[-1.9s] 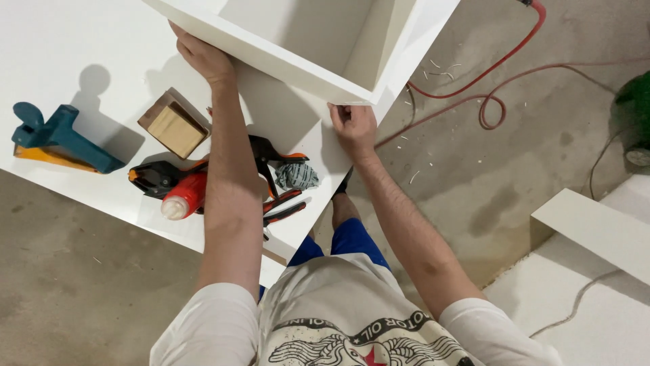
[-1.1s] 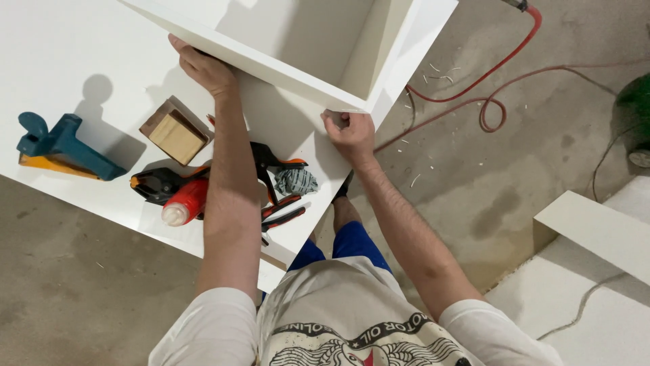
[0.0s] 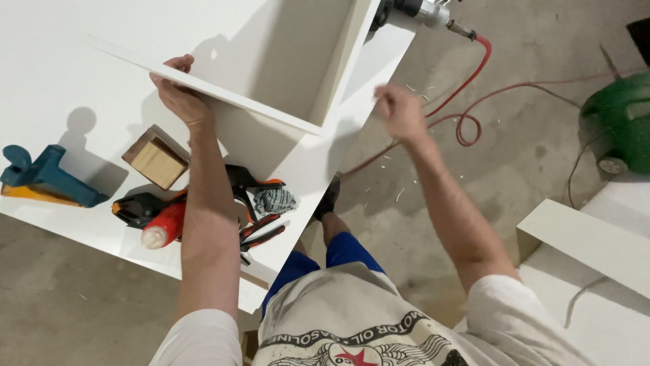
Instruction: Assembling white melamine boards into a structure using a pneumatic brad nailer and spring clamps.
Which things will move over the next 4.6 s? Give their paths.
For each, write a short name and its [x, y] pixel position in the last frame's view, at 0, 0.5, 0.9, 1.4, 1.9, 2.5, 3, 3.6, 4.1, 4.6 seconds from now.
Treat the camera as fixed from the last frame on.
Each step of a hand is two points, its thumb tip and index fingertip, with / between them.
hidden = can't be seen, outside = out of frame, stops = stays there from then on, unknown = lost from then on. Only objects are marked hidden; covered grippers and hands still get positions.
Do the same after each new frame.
silver and black pneumatic brad nailer: [408, 10] [409, 114] [410, 195] [369, 175] [367, 165] [369, 162] [369, 160] [364, 158] [362, 156] [373, 166]
left hand: [153, 77]/[184, 61] [158, 79]/[178, 71] [153, 87]/[174, 82] [158, 90]/[178, 78] [157, 88]/[173, 67] [158, 90]/[177, 69] [159, 89]/[181, 69] [159, 89]/[180, 68] [161, 91]/[180, 69] [155, 91]/[172, 67]

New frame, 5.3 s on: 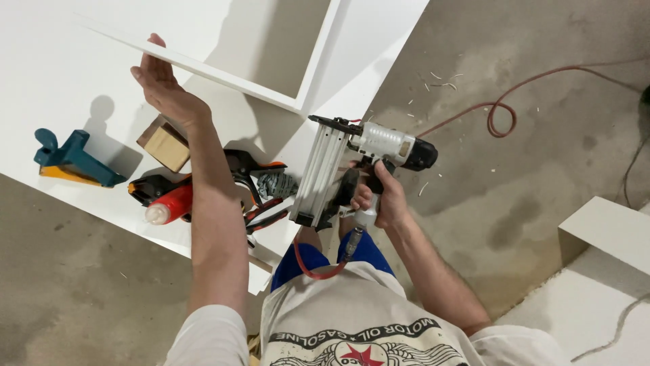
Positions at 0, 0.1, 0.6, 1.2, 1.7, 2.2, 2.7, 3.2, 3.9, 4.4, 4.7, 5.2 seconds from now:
silver and black pneumatic brad nailer: [362, 156] [361, 156] [360, 154] [357, 154] [357, 156] [358, 154] [379, 159] [499, 172] [588, 49] outside outside outside
left hand: [137, 73]/[155, 42] [135, 73]/[157, 41] [135, 72]/[151, 42] [135, 71]/[153, 42] [140, 73]/[152, 44] [145, 71]/[155, 46] [142, 87]/[123, 67] [320, 204]/[314, 217] [494, 116]/[486, 116] outside outside outside
right hand: [380, 163]/[352, 165] [379, 162]/[350, 166] [378, 162]/[354, 169] [379, 161]/[351, 166] [374, 161]/[347, 165] [373, 159]/[347, 166] [395, 167]/[380, 180] [505, 186]/[487, 187] [617, 61]/[607, 57] outside outside outside

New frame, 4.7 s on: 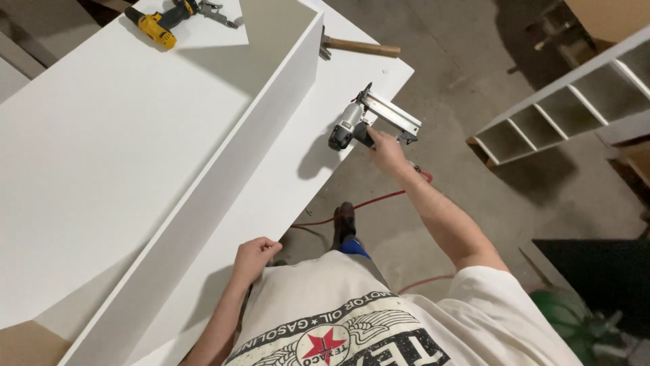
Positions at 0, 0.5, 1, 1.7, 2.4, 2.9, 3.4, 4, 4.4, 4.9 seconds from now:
silver and black pneumatic brad nailer: [366, 121] [345, 91] [346, 85] [343, 98] stops
left hand: [280, 246]/[278, 247] [334, 172]/[335, 169] [330, 155]/[328, 159] [269, 364]/outside outside outside outside outside outside outside
right hand: [371, 151]/[368, 127] [359, 107]/[351, 90] [350, 108]/[349, 105] outside outside outside outside outside outside outside

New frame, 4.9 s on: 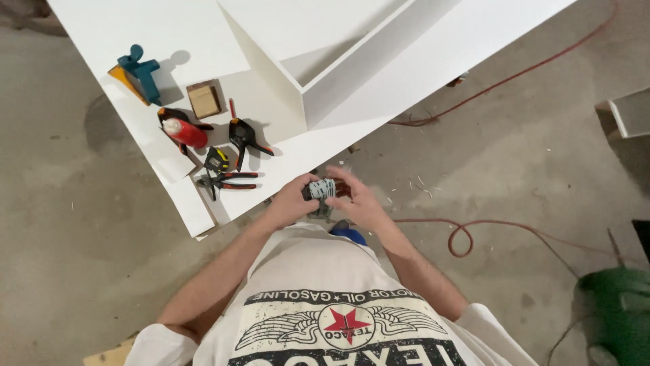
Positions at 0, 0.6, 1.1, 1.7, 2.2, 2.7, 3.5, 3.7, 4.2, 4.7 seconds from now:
green and white patterned cloth: [321, 192] [296, 152] [300, 136] [303, 137] [302, 131] [298, 118] [293, 140] [298, 144] [300, 142] [294, 153]
left hand: [319, 204]/[321, 180] [293, 146]/[288, 145] [295, 135]/[288, 139] [299, 129]/[297, 129] [297, 122]/[297, 124] [294, 110]/[294, 107] [282, 134]/[281, 116] [273, 134]/[281, 122] [291, 146]/[290, 132] [287, 151]/[283, 145]
right hand: [325, 195]/[333, 168] [335, 52]/[335, 53] [308, 26]/[309, 31] [310, 28]/[316, 37] [310, 29]/[319, 38] [309, 30]/[319, 38] [307, 146]/[306, 139] [318, 136]/[319, 139] [312, 142]/[306, 131] [336, 74]/[319, 65]

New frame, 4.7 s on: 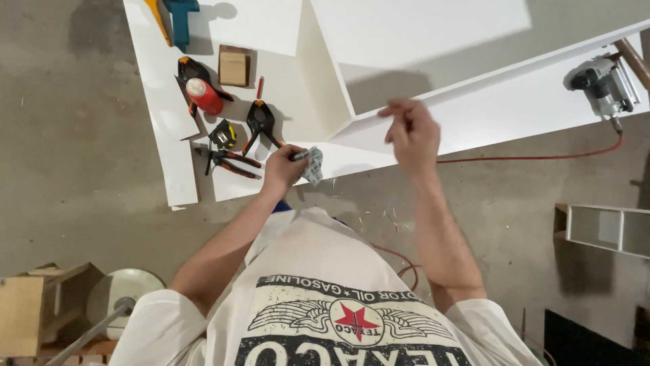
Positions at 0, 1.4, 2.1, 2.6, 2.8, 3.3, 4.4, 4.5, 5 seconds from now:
green and white patterned cloth: [311, 163] [334, 137] [326, 138] [310, 176] [316, 174] [306, 161] [338, 125] [344, 123] [301, 139]
left hand: [308, 160]/[305, 152] [336, 130]/[327, 134] [318, 135]/[311, 131] [304, 179]/[296, 173] [302, 182]/[299, 176] [310, 164]/[303, 159] [341, 126]/[338, 128] [346, 123]/[342, 125] [299, 137]/[294, 125]
right hand: [399, 121]/[389, 107] [399, 70]/[388, 64] [409, 65]/[400, 55] [329, 188]/[331, 184] [334, 184]/[337, 182] [362, 145]/[354, 144] [410, 56]/[398, 61] stops

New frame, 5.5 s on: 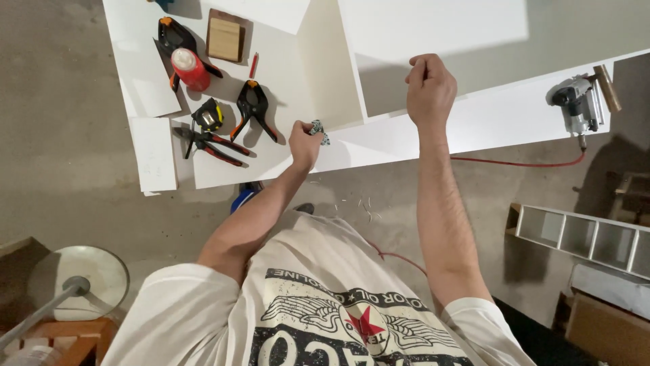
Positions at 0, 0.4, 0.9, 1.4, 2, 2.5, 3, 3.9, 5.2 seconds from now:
green and white patterned cloth: [318, 131] [328, 131] [357, 130] [298, 133] [314, 129] [343, 125] [367, 150] [393, 141] [346, 196]
left hand: [319, 136]/[313, 132] [329, 136]/[323, 130] [356, 136]/[350, 129] [298, 138]/[289, 130] [321, 136]/[310, 130] [347, 140]/[336, 133] [360, 163]/[343, 157] [339, 183]/[338, 161] [341, 212]/[336, 177]
right hand: [425, 63]/[412, 67] [426, 64]/[413, 69] [426, 66]/[414, 72] [425, 65]/[413, 71] [424, 64]/[411, 69] [424, 65]/[415, 73] [433, 131]/[416, 128] [390, 151]/[401, 145] [351, 193]/[356, 183]

